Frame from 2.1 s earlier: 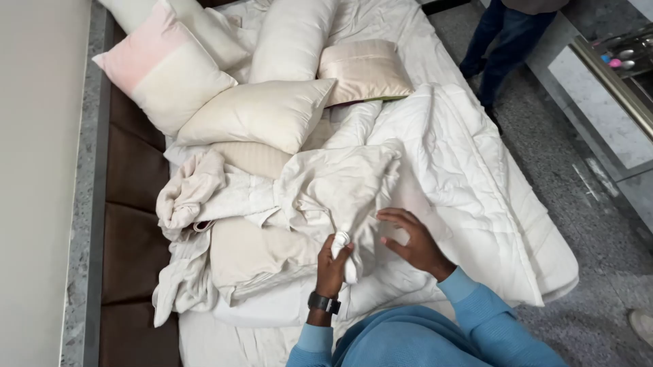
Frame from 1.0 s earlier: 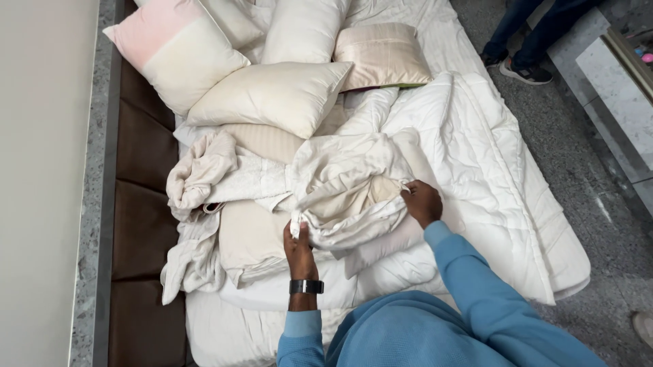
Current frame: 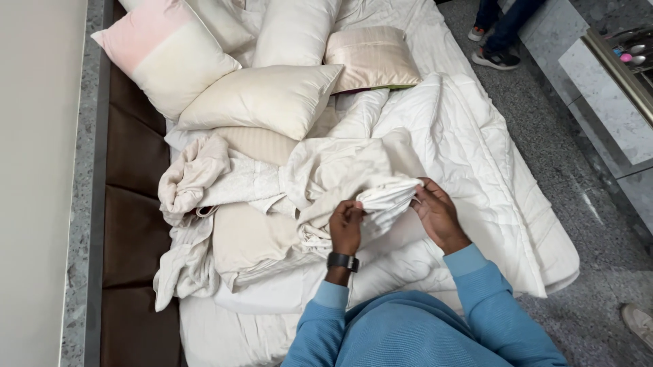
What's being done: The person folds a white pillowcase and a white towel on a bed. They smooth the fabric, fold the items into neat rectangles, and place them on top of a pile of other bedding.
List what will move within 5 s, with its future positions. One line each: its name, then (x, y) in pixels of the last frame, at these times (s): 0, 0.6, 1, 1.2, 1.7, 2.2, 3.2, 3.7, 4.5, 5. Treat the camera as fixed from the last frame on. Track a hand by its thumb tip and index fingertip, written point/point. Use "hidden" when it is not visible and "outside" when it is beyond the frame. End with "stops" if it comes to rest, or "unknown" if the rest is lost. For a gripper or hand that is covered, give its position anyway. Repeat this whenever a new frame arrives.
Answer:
off-white striped pillowcase: (347, 189) (350, 186) (362, 192) (361, 193) (339, 188) (349, 210) (362, 200) (378, 197) (369, 195) (375, 199)
left hand: (361, 205)/(363, 205) (404, 232)/(399, 225) (321, 206)/(314, 196) (337, 210)/(333, 202) (373, 224)/(369, 218) (354, 241)/(351, 233) (396, 245)/(388, 230) (340, 238)/(341, 230) (335, 211)/(303, 210) (323, 203)/(325, 200)
right hand: (421, 186)/(413, 182) (397, 212)/(394, 192) (432, 205)/(428, 195) (444, 199)/(452, 196) (385, 223)/(378, 208) (404, 256)/(392, 246) (406, 228)/(415, 198) (398, 189)/(451, 146) (387, 204)/(389, 185) (362, 222)/(365, 199)

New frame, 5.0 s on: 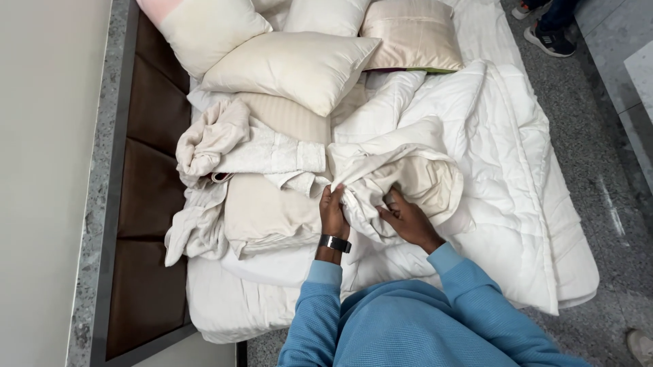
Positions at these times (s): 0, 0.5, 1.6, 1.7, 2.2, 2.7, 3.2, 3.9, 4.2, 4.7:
off-white striped pillowcase: (396, 189) (399, 189) (391, 181) (386, 182) (372, 206) (382, 211) (386, 230) (396, 219) stops
left hand: (341, 186)/(343, 184) (380, 207)/(372, 182) (361, 195)/(353, 168) (360, 194)/(337, 173) (351, 207)/(305, 187) (384, 227)/(360, 207) (380, 253)/(369, 235) (376, 249)/(384, 244) (377, 247)/(383, 240) (375, 263)/(385, 257)
right hand: (378, 211)/(385, 187) (388, 207)/(409, 162) (379, 232)/(385, 199) (381, 237)/(386, 212) (405, 203)/(404, 182) (408, 212)/(406, 205) (425, 243)/(426, 232) (385, 239)/(395, 220) (402, 240)/(407, 225) (391, 229)/(391, 216)

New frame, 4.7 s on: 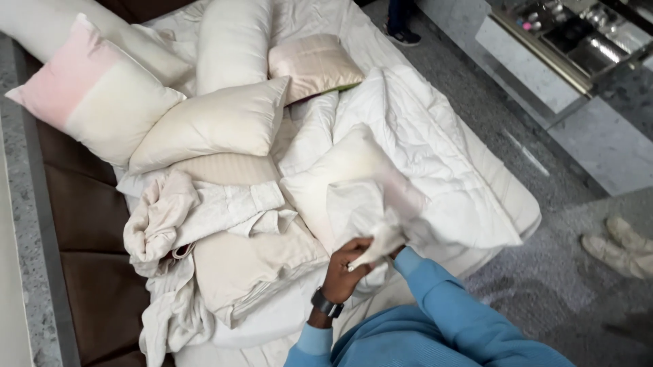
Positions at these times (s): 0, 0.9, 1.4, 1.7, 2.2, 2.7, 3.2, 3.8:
off-white striped pillowcase: (367, 224) (357, 236) (354, 218) (359, 226) (364, 231) (356, 231) (353, 238) (349, 238)
left hand: (370, 267)/(376, 257) (323, 236)/(313, 234) (363, 235)/(346, 219) (362, 243)/(344, 222) (355, 243)/(335, 219) (322, 222)/(315, 215) (325, 232)/(327, 230) (308, 228)/(312, 213)
right hand: (369, 232)/(365, 221) (359, 262)/(356, 251) (363, 216)/(360, 207) (362, 209)/(361, 200) (367, 213)/(363, 211) (381, 196)/(372, 197) (354, 225)/(352, 225) (358, 220)/(353, 216)

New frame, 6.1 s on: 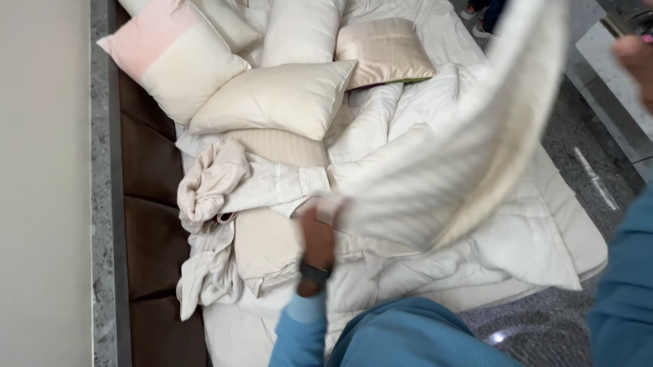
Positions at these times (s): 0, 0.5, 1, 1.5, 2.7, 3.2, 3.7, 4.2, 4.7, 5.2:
off-white striped pillowcase: (469, 158) (355, 205) (359, 200) (346, 202) (383, 222) (362, 225) (367, 224) (395, 207) (390, 214) (364, 213)
left hand: (333, 213)/(338, 206) (236, 250)/(236, 254) (292, 247)/(300, 252) (376, 281)/(376, 261) (386, 291)/(387, 282) (363, 287)/(344, 279) (445, 286)/(415, 263) (419, 240)/(414, 231) (440, 261)/(434, 253) (416, 279)/(389, 268)

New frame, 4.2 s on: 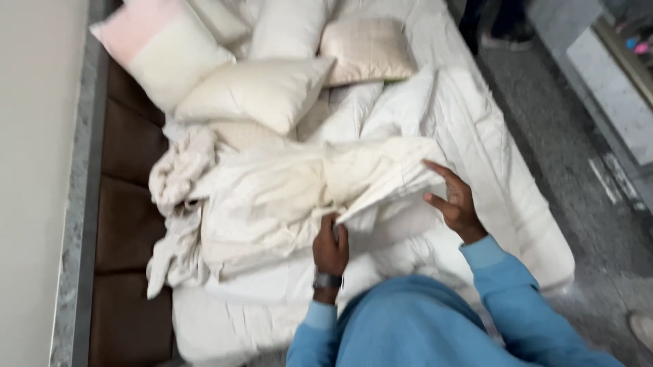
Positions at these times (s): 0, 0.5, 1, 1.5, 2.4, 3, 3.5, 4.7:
off-white striped pillowcase: (316, 189) (326, 198) (314, 198) (327, 198) (353, 200) (351, 204) (350, 210) (346, 207)
left hand: (340, 221)/(338, 213) (360, 243)/(356, 235) (358, 263)/(334, 252) (344, 262)/(335, 262) (404, 258)/(397, 254) (402, 257)/(398, 248) (414, 265)/(410, 257) (391, 269)/(395, 254)
right hand: (426, 193)/(425, 165) (449, 186)/(449, 181) (416, 196)/(423, 189) (449, 166)/(448, 165) (420, 262)/(414, 241) (433, 254)/(433, 248) (431, 269)/(431, 243) (417, 258)/(405, 242)

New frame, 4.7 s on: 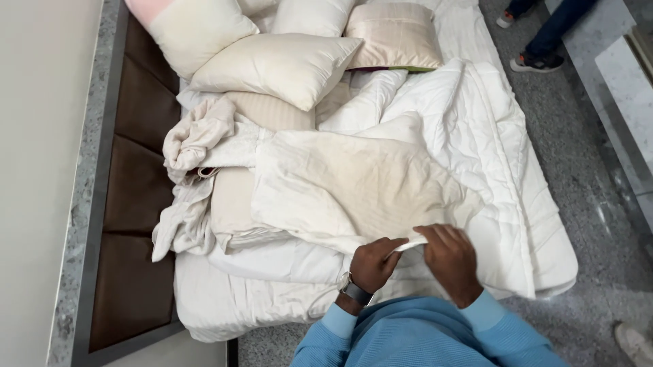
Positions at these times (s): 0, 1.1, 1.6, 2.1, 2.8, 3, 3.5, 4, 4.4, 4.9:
off-white striped pillowcase: (362, 189) (354, 183) (348, 196) (362, 207) (325, 124) (328, 134) (330, 127) (350, 159) (377, 148) (415, 221)
left hand: (401, 254)/(407, 240) (303, 215)/(287, 218) (219, 219)/(225, 216) (209, 200)/(221, 198) (209, 223)/(216, 218) (313, 244)/(320, 249) (349, 230)/(358, 238) (286, 197)/(288, 196) (275, 171)/(282, 179) (264, 252)/(278, 255)
right hand: (428, 245)/(418, 229) (458, 252)/(446, 233) (507, 261)/(505, 245) (525, 220)/(518, 211) (518, 164)/(518, 162) (405, 229)/(403, 214) (362, 238)/(352, 226) (390, 273)/(378, 268) (493, 221)/(489, 206) unknown

